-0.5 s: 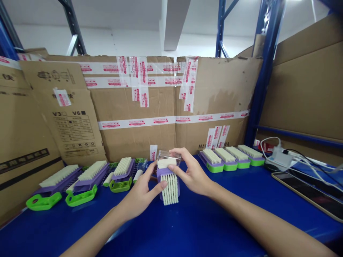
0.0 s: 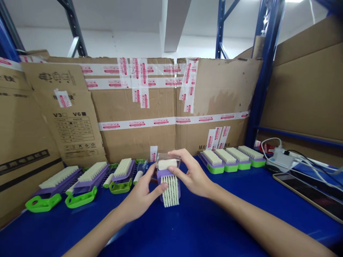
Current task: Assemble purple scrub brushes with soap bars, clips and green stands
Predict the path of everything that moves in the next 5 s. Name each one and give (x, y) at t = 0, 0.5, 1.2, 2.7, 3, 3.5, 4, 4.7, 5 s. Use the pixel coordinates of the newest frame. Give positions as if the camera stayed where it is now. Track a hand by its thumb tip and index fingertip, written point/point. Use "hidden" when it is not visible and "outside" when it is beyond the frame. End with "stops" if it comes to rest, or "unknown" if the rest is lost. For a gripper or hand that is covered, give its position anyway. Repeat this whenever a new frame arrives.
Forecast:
left hand: (165, 182)/(165, 162) (166, 182)/(164, 164) (158, 171)/(157, 156) (158, 173)/(159, 156) (157, 171)/(158, 155) (157, 171)/(158, 156) (157, 171)/(158, 155) (155, 170)/(158, 156) (154, 170)/(157, 156)

